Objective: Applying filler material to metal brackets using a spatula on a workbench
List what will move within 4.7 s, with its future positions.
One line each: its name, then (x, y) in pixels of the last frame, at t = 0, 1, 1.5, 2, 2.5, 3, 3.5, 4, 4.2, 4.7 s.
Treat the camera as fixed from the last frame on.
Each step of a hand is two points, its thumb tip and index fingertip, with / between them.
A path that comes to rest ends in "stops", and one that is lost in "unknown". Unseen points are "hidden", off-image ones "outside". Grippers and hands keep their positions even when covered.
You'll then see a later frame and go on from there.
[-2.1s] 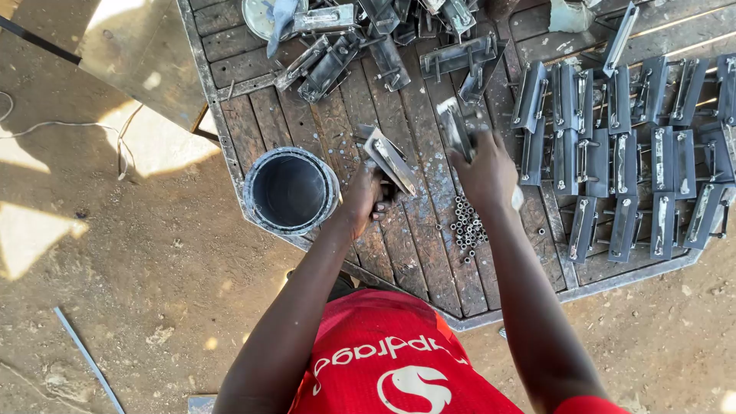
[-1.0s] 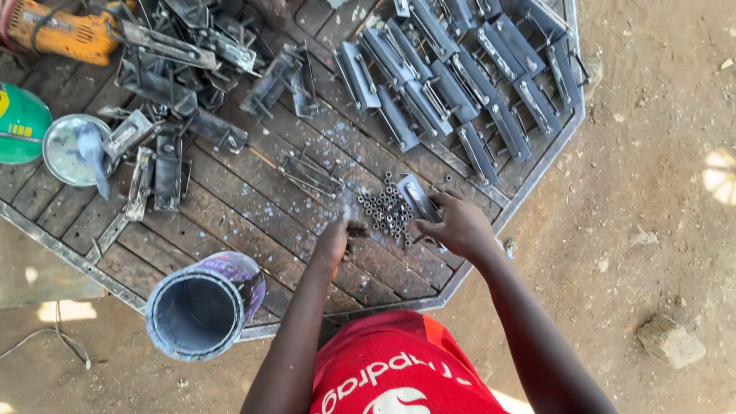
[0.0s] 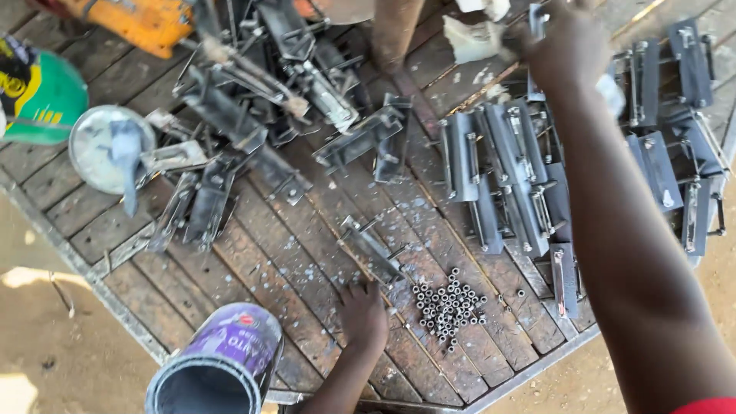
grey coated angle bracket with bolt: (538, 25) (569, 62) stops
steel angle bracket with two holes: (359, 138) (342, 327) (326, 353) (330, 365) (321, 350) (320, 337) (337, 358) (329, 367) (246, 383) outside
grey-coated spatula-like brush: hidden hidden hidden hidden hidden hidden (397, 398) (371, 406) outside outside
dark square U-bolt: hidden (378, 320) (347, 328) (352, 361) (340, 354) (331, 369) (332, 355) (332, 343) stops
left hand: (377, 303)/(367, 282) (336, 314)/(349, 301) (317, 345)/(319, 326) (314, 344)/(313, 323) (316, 341)/(322, 326) (304, 338)/(298, 321) (329, 354)/(335, 335) outside/(328, 412) outside outside
right hand: (514, 25)/(540, 16) (364, 358)/(362, 339) (316, 389)/(334, 358) outside/(335, 387) (319, 398)/(331, 372) outside/(317, 402) (325, 364)/(348, 324) (328, 366)/(341, 334) (340, 381)/(342, 356) outside

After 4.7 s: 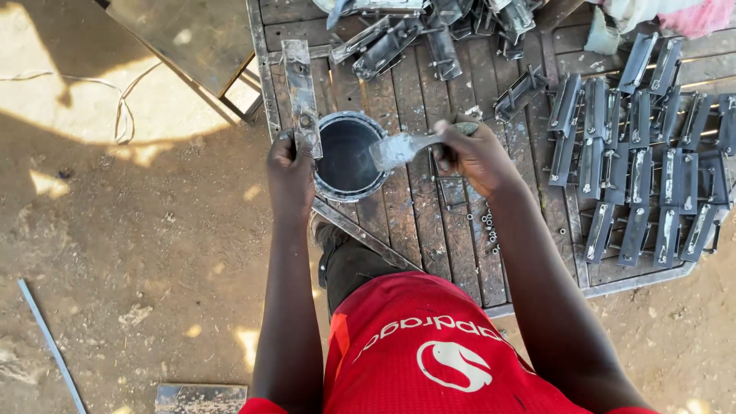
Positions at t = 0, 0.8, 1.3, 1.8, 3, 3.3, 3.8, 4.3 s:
steel angle bracket with two holes: (302, 99) (268, 129) (269, 127) (303, 140) (322, 161) (319, 171) (321, 168) (323, 163)
grey-coated spatula-like brush: (420, 143) (334, 151) (335, 136) (376, 135) (357, 129) (397, 111) (380, 122) (390, 122)
left hand: (307, 138)/(310, 141) (271, 173)/(271, 164) (270, 168)/(273, 164) (288, 170)/(292, 170) (288, 182)/(299, 189) (279, 191)/(291, 197) (286, 186)/(296, 200) (288, 185)/(296, 201)
right hand: (438, 127)/(439, 129) (325, 162)/(335, 163) (328, 140)/(332, 146) (386, 115)/(384, 133) (361, 106)/(367, 115) (407, 91)/(411, 101) (385, 106)/(390, 111) (409, 100)/(391, 110)

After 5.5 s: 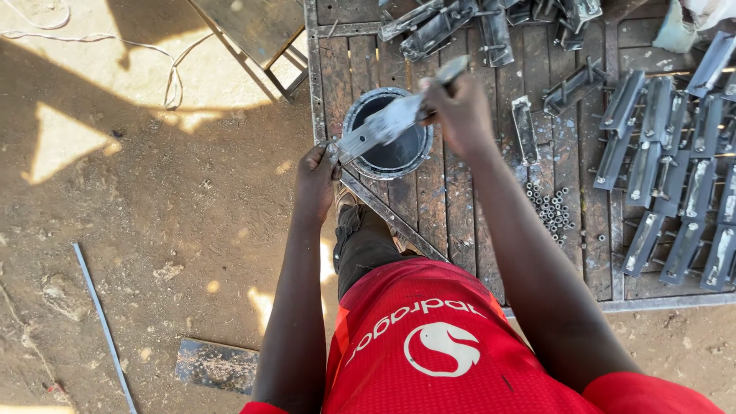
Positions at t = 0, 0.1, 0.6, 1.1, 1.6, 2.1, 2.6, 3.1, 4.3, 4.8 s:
steel angle bracket with two holes: (367, 136) (365, 138) (375, 132) (394, 117) (386, 108) (401, 120) (390, 133) (392, 138) (399, 123) (407, 130)
grey-coated spatula-like brush: (421, 99) (447, 88) (460, 87) (427, 138) (427, 134) (446, 134) (476, 96) (488, 87) (464, 123) (474, 121)
left hand: (334, 149)/(342, 136) (328, 154)/(337, 163) (339, 152)/(347, 150) (361, 155)/(354, 163) (361, 145)/(363, 149) (366, 154)/(368, 155) (354, 160)/(359, 158) (354, 163)/(363, 165) (366, 158)/(364, 156) (369, 158)/(368, 167)
right hand: (429, 86)/(427, 94) (455, 73)/(462, 78) (469, 75)/(475, 74) (441, 122)/(439, 125) (438, 147)/(435, 143) (464, 131)/(460, 126) (493, 90)/(490, 92) (511, 74)/(507, 80) (472, 118)/(470, 116) (501, 102)/(495, 102)

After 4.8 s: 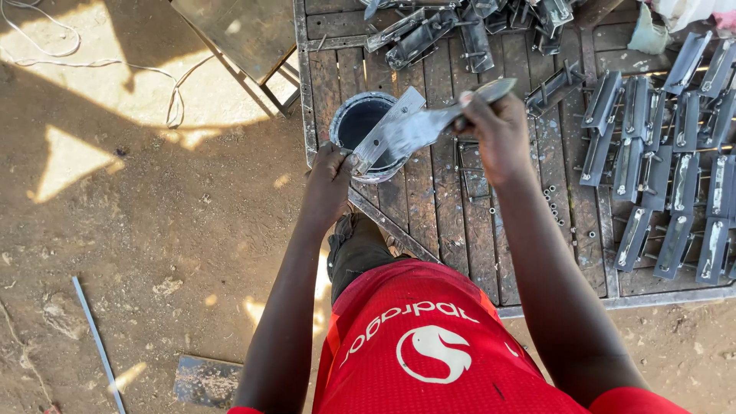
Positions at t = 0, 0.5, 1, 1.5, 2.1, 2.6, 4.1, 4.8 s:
steel angle bracket with two holes: (388, 130) (377, 140) (380, 144) (378, 138) (385, 138) (379, 120) (367, 121) (365, 120)
grey-coated spatula-like brush: (446, 116) (484, 79) (438, 105) (475, 104) (424, 129) (435, 123) (450, 94) (460, 96)
left hand: (351, 157)/(352, 167) (337, 166)/(341, 177) (346, 163)/(352, 171) (346, 150)/(344, 159) (391, 139)/(378, 144) (374, 118)/(377, 153) (327, 142)/(338, 148) (323, 135)/(333, 143)
right hand: (469, 96)/(465, 98) (497, 65)/(500, 71) (457, 87)/(456, 92) (460, 109)/(453, 100) (401, 136)/(395, 133) (391, 132)/(398, 135) (454, 83)/(459, 99) (463, 83)/(469, 90)

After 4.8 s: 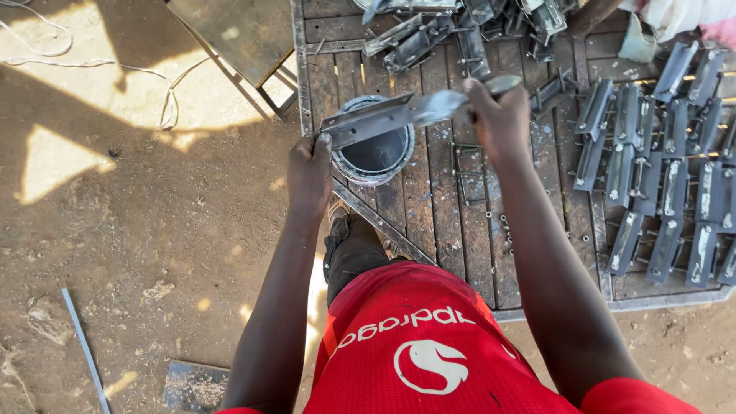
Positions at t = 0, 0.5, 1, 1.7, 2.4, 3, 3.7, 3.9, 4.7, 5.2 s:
steel angle bracket with two holes: (367, 121) (356, 121) (367, 119) (319, 116) (315, 114) (366, 126) (357, 132) (353, 134) (362, 124) (357, 120)
grey-coated spatula-like brush: (462, 99) (460, 96) (411, 100) (379, 119) (386, 121) (389, 118) (437, 109) (438, 106) (373, 123) (381, 113)
left hand: (325, 135)/(334, 144) (313, 139)/(322, 149) (324, 136)/(334, 142) (283, 143)/(290, 142) (283, 137)/(292, 139) (330, 147)/(338, 151) (320, 149)/(327, 153) (313, 157)/(320, 162) (323, 134)/(333, 146) (316, 139)/(328, 144)
right hand: (465, 86)/(471, 92) (469, 80)/(473, 86) (410, 93)/(412, 97) (376, 114)/(376, 112) (380, 124)/(387, 124) (401, 101)/(404, 114) (446, 96)/(448, 108) (447, 95)/(447, 109) (376, 130)/(369, 120) (389, 121)/(389, 110)

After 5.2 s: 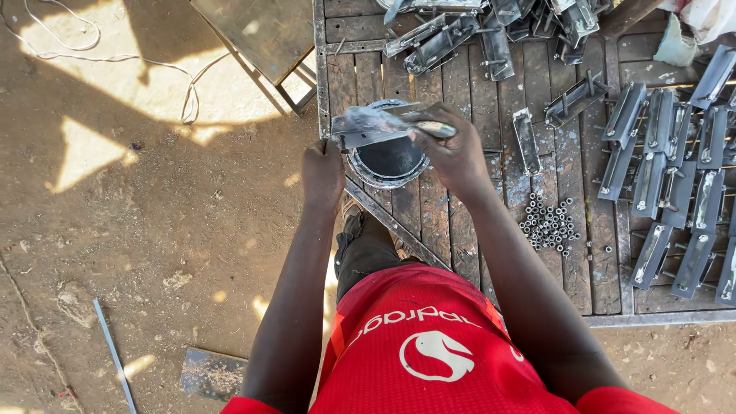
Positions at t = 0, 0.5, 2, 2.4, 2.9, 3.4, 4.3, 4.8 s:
steel angle bracket with two holes: (375, 127) (375, 125) (381, 114) (388, 123) (389, 123) (407, 119) (397, 108) (410, 116)
grey-coated spatula-like brush: (400, 124) (401, 117) (463, 95) (471, 106) (477, 108) (440, 113) (525, 91) (451, 111)
left hand: (334, 144)/(345, 150) (337, 146)/(349, 155) (343, 140)/(347, 144) (346, 135)/(353, 138) (345, 133)/(354, 139) (370, 133)/(377, 140) (359, 128)/(360, 137) (371, 125)/(376, 131)
right hand: (409, 132)/(409, 120) (416, 137)/(414, 122) (465, 105)/(465, 92) (490, 88)/(489, 94) (491, 97)/(490, 101) (450, 120)/(449, 107) (542, 92)/(545, 91) (473, 90)/(473, 103)

